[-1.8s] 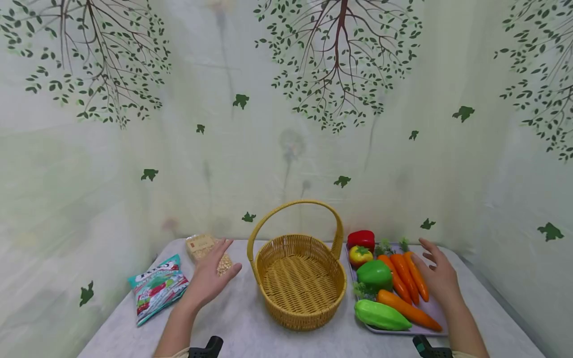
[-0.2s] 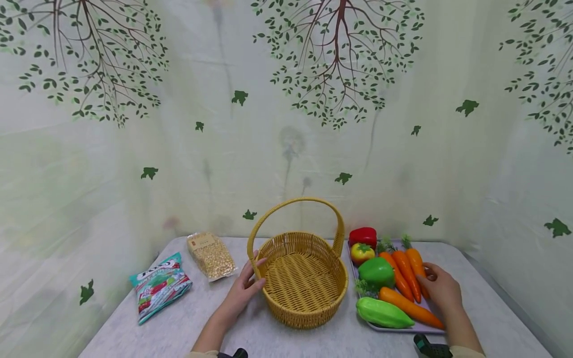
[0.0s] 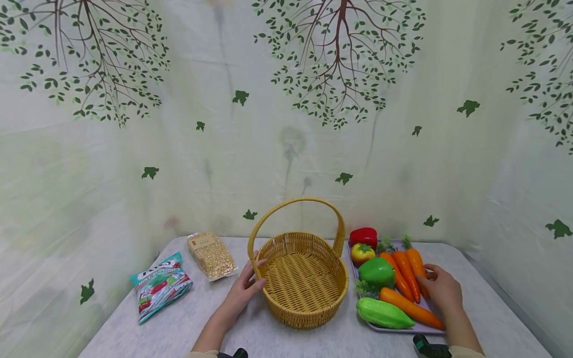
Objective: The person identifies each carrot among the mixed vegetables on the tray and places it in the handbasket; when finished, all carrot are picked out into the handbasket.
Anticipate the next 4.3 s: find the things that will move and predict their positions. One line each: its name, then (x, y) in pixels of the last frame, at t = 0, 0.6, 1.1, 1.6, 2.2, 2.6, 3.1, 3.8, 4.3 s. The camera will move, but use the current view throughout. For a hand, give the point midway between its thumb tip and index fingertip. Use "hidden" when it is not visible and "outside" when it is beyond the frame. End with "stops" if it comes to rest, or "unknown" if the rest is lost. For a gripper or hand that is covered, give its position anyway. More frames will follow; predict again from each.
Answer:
orange carrot: (418, 271) (422, 268) (423, 261) (413, 261) (409, 256) (401, 261) (388, 264) (359, 267) (323, 267)
right hand: (414, 271) (422, 273) (420, 262) (414, 259) (407, 253) (400, 258) (386, 263) (355, 263) (317, 267)

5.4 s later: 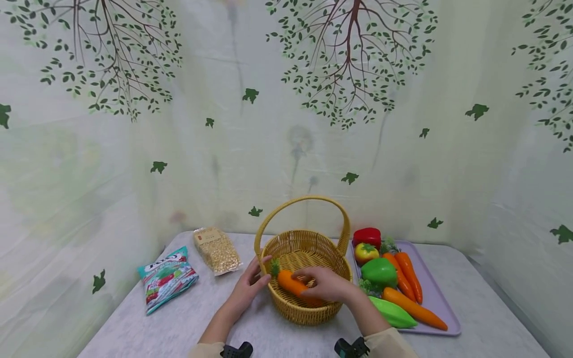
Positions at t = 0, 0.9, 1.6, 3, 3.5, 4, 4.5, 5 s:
orange carrot: (298, 289) (293, 286) (286, 285) stops
right hand: (287, 286) (285, 280) (280, 289) (318, 256) (348, 242) (375, 237) (396, 251) (401, 265)

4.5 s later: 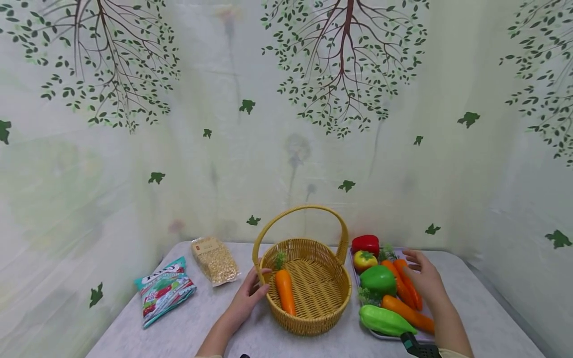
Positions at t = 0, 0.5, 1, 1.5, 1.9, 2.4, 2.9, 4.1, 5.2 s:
orange carrot: (409, 281) (408, 281) (409, 281) (413, 280) (413, 273) (405, 268) (399, 270) (370, 282) (303, 287)
right hand: (394, 258) (400, 272) (399, 279) (407, 276) (410, 268) (403, 261) (394, 260) (356, 262) (291, 274)

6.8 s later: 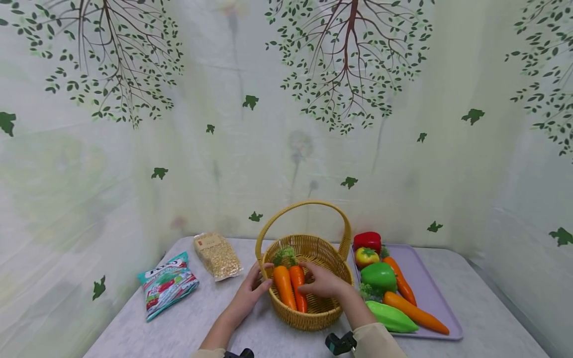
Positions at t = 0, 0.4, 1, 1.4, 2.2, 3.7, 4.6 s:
right hand: (290, 277) (292, 275) (292, 273) (301, 260) (372, 241) (391, 279) (402, 272)

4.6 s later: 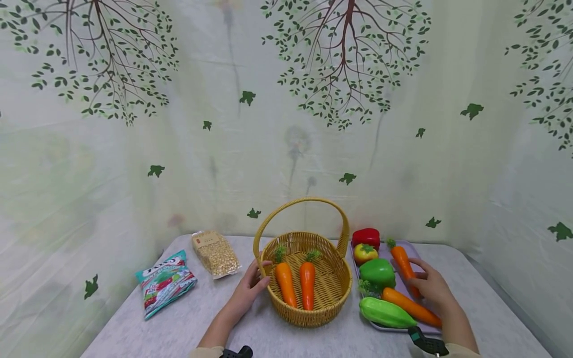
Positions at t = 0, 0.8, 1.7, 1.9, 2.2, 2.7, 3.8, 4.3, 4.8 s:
orange carrot: (406, 271) (399, 257) (372, 276) (363, 279) (350, 275) (330, 262) (307, 274) stops
right hand: (400, 269) (392, 253) (365, 269) (356, 272) (344, 269) (322, 258) (295, 272) (302, 257) (311, 255)

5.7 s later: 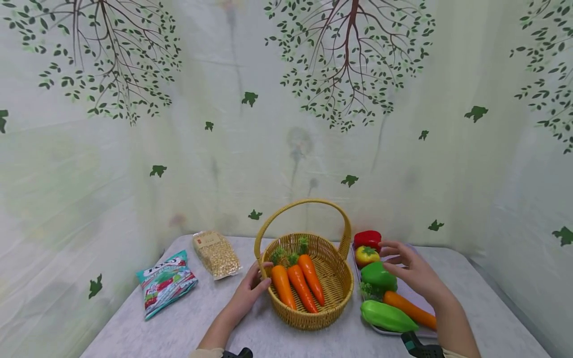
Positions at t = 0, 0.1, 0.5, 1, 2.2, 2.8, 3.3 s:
large orange carrot: (415, 312) (415, 312) (415, 312) (415, 312) (414, 309) (413, 304) (402, 291)
right hand: (370, 253) (375, 257) (385, 277) (393, 294) (390, 298) (391, 290) (386, 277)

